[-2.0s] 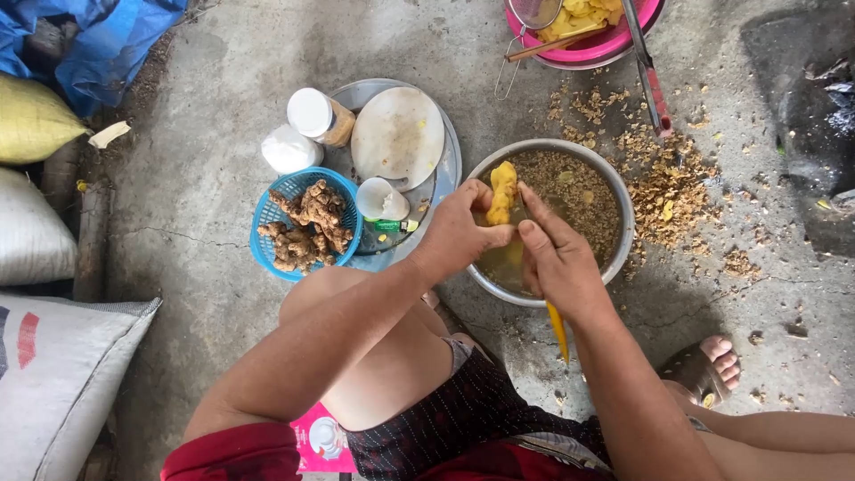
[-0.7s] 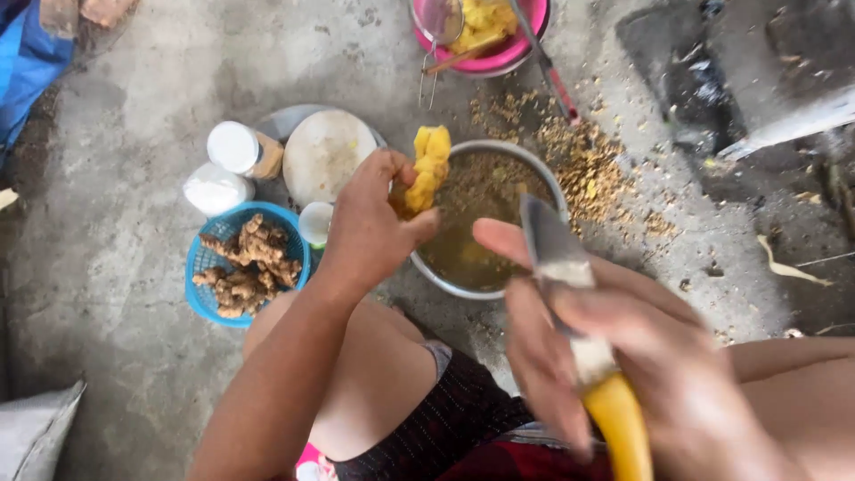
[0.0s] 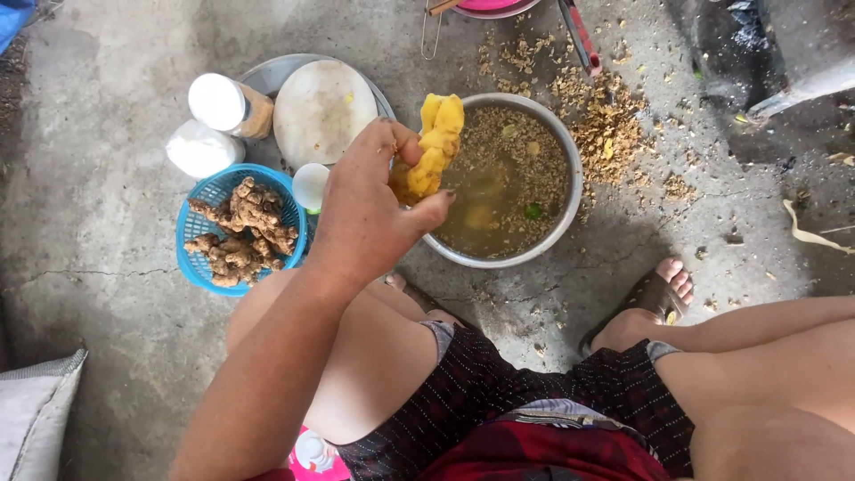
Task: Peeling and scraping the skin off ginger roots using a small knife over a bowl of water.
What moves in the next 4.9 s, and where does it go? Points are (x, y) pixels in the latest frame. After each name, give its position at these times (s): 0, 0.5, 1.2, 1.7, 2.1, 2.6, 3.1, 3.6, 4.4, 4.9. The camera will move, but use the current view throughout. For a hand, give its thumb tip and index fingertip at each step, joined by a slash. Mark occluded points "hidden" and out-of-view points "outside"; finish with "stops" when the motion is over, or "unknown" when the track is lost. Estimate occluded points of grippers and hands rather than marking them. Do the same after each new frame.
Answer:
peeled yellow ginger root: (433, 148) (446, 137) (424, 148) (435, 151) (446, 143) (450, 138) (437, 132) (434, 138) (442, 121) (448, 126)
yellow-handled knife: (621, 304) (605, 283) (522, 251) (526, 220) (532, 211) (534, 211) (535, 196) (510, 246) (526, 258) (515, 233)
left hand: (442, 199)/(413, 168) (438, 189)/(420, 156) (432, 172)/(422, 136) (442, 163)/(428, 136) (453, 153)/(442, 129) (461, 153)/(448, 132) (437, 150)/(431, 131) (426, 135)/(428, 126) (445, 150)/(431, 125) (448, 173)/(435, 142)
right hand: (691, 347)/(754, 348) (601, 244)/(556, 149) (465, 197)/(453, 125) (492, 169)/(460, 128) (501, 156)/(474, 122) (501, 156)/(479, 117) (507, 145)/(488, 128) (487, 206)/(494, 204) (476, 178)/(475, 133) (467, 187)/(464, 145)

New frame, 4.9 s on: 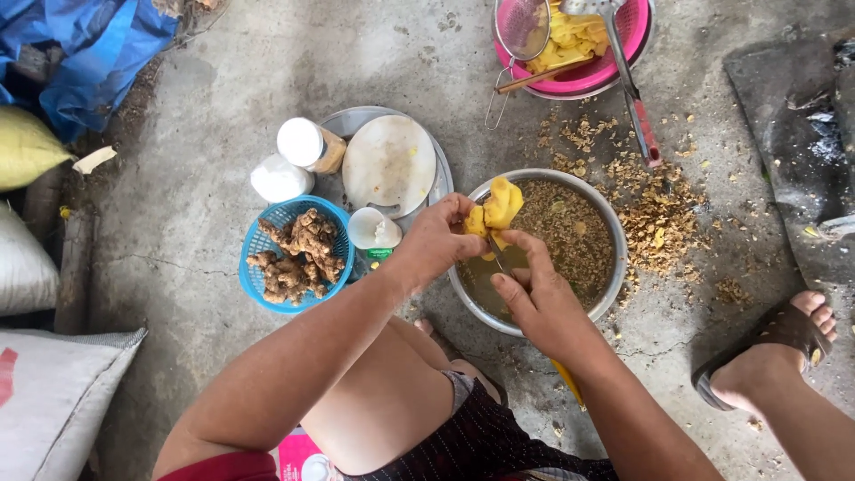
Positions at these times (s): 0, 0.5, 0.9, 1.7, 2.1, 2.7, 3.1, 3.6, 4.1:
yellow-handled knife: (538, 327) (538, 322) (537, 319) (536, 321) (537, 321) (541, 329) (547, 326) (557, 322) (570, 314)
left hand: (486, 253)/(479, 221) (491, 253)/(483, 225) (486, 258)/(475, 232) (482, 256)/(473, 230) (483, 258)/(472, 232) (490, 258)/(473, 240) (494, 259)/(475, 241) (501, 262)/(474, 240) (511, 255)/(484, 231)
right hand: (499, 276)/(503, 234) (498, 276)/(499, 238) (497, 279)/(496, 239) (501, 278)/(499, 244) (502, 276)/(498, 244) (500, 275)/(499, 242) (506, 274)/(493, 244) (518, 267)/(496, 243) (549, 252)/(521, 229)

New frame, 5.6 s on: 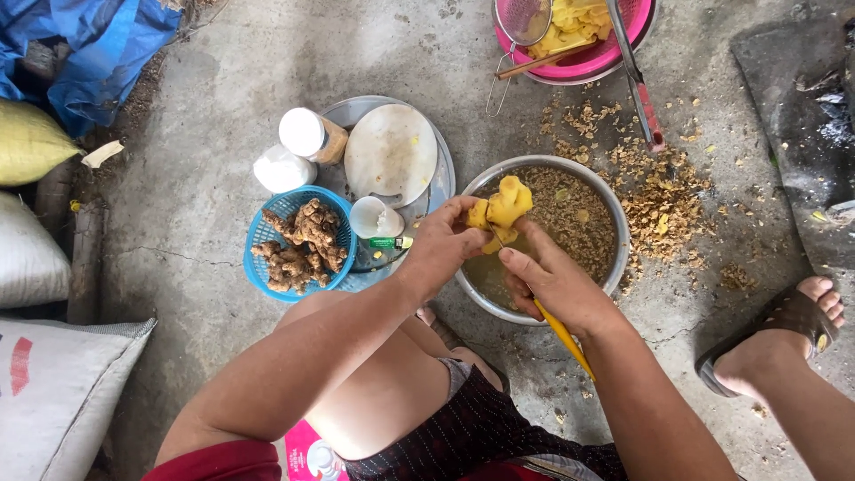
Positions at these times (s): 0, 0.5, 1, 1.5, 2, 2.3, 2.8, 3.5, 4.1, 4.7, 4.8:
peeled yellow ginger root: (500, 212) (499, 213) (502, 209) (490, 211) (484, 210) (483, 193) (490, 209) (484, 206) (485, 213) (477, 204) (474, 203)
yellow-handled knife: (538, 305) (539, 304) (541, 306) (539, 305) (535, 293) (540, 300) (557, 282) (533, 302) (528, 315) (539, 301) (542, 298)
left hand: (494, 236)/(487, 207) (491, 242)/(487, 214) (493, 242)/(485, 212) (479, 201)/(492, 192) (456, 188)/(474, 169) (458, 192)/(463, 164) (492, 228)/(484, 190) (497, 225)/(484, 180) (493, 226)/(479, 190) (486, 217)/(466, 180) (484, 216)/(467, 178)
right hand: (506, 250)/(507, 215) (505, 250)/(503, 221) (508, 244)/(511, 211) (502, 251)/(515, 203) (521, 249)/(507, 211) (525, 261)/(500, 216) (549, 240)/(526, 189) (523, 248)/(519, 192) (513, 247)/(520, 197) (528, 235)/(516, 194) (532, 234)/(524, 188)

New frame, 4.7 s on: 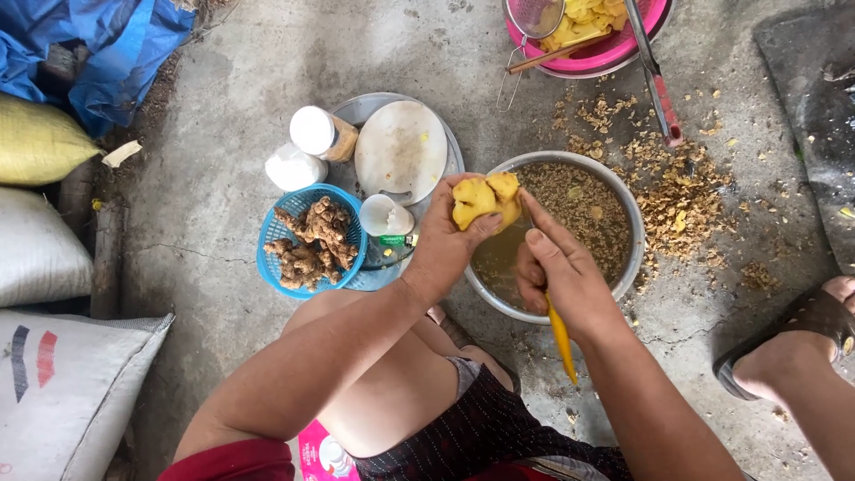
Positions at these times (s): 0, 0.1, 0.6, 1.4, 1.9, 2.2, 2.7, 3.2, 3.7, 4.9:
peeled yellow ginger root: (485, 200) (482, 199) (481, 203) (489, 206) (491, 212) (483, 210) (478, 210) (478, 205) (483, 207) (456, 236)
yellow-handled knife: (548, 299) (550, 296) (551, 312) (545, 295) (537, 304) (527, 300) (529, 302) (535, 297) (549, 293) (541, 296)
left hand: (495, 214)/(474, 176) (493, 213)/(476, 174) (484, 222)/(473, 172) (489, 224)/(489, 181) (493, 224)/(492, 188) (486, 225)/(473, 190) (488, 229)/(468, 194) (485, 224)/(465, 187) (487, 222)/(473, 185) (454, 251)/(452, 210)
right hand: (537, 233)/(525, 190) (541, 232)/(533, 185) (529, 276)/(542, 272) (523, 240)/(523, 194) (520, 237)/(522, 193) (516, 236)/(513, 198) (517, 236)/(510, 197) (516, 237)/(510, 193) (527, 234)/(514, 194) (524, 245)/(513, 208)

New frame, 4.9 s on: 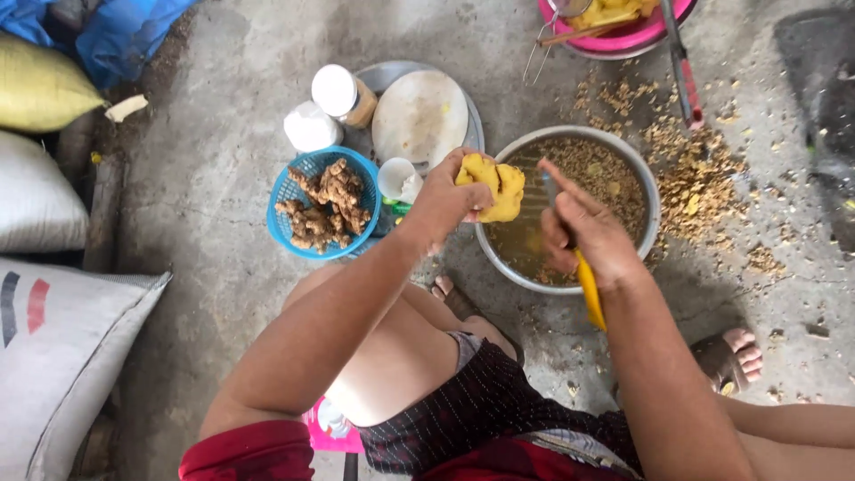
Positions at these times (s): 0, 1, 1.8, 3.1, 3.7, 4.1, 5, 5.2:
peeled yellow ginger root: (492, 187) (542, 203) (546, 204) (573, 193) (577, 191) (586, 193) stops
yellow-handled knife: (574, 250) (669, 322) (699, 420) (605, 302) (605, 283) (606, 282) (612, 291) (612, 293)
left hand: (490, 201)/(488, 162) (538, 211)/(532, 209) (540, 215)/(535, 212) (550, 202)/(580, 170) (560, 191)/(582, 162) (566, 192)/(589, 166) (566, 194)/(576, 164) (571, 195)/(588, 166)
right hand: (563, 196)/(552, 163) (651, 253)/(637, 218) (677, 382)/(669, 320) (581, 251)/(590, 210) (577, 241)/(580, 198) (582, 239)/(581, 197) (589, 243)/(588, 205) (586, 248)/(577, 212)

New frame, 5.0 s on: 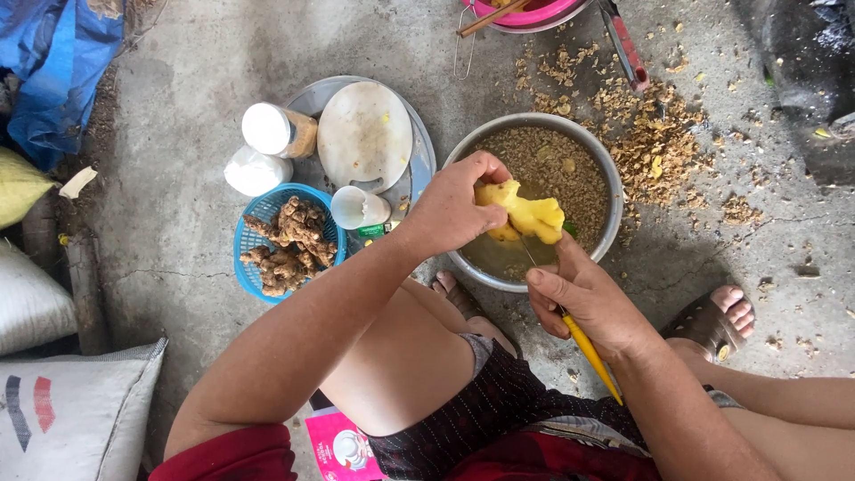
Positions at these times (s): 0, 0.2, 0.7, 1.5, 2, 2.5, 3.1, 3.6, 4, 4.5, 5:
peeled yellow ginger root: (520, 212) (523, 216) (522, 225) (523, 222) (520, 224) (524, 226) (549, 213) (499, 188) (516, 195) stops
yellow-handled knife: (564, 314) (564, 315) (567, 314) (563, 315) (566, 319) (564, 318) (588, 314) (576, 321) (561, 317) (570, 313) (580, 305)
left hand: (502, 215)/(508, 179) (505, 220)/(518, 183) (504, 222)/(521, 185) (507, 227)/(519, 187) (501, 224)/(506, 197) (502, 221)/(512, 197) (524, 232)/(544, 172) (486, 186)/(483, 160) (504, 219)/(499, 184) stops
right hand: (529, 271)/(527, 221) (527, 276)/(518, 231) (533, 277)/(513, 239) (529, 273)/(518, 237) (526, 281)/(512, 246) (528, 280)/(517, 231) (564, 262)/(533, 227) (551, 269)/(529, 229) (542, 265)/(532, 217) (555, 262)/(539, 213) (567, 254)/(542, 209)

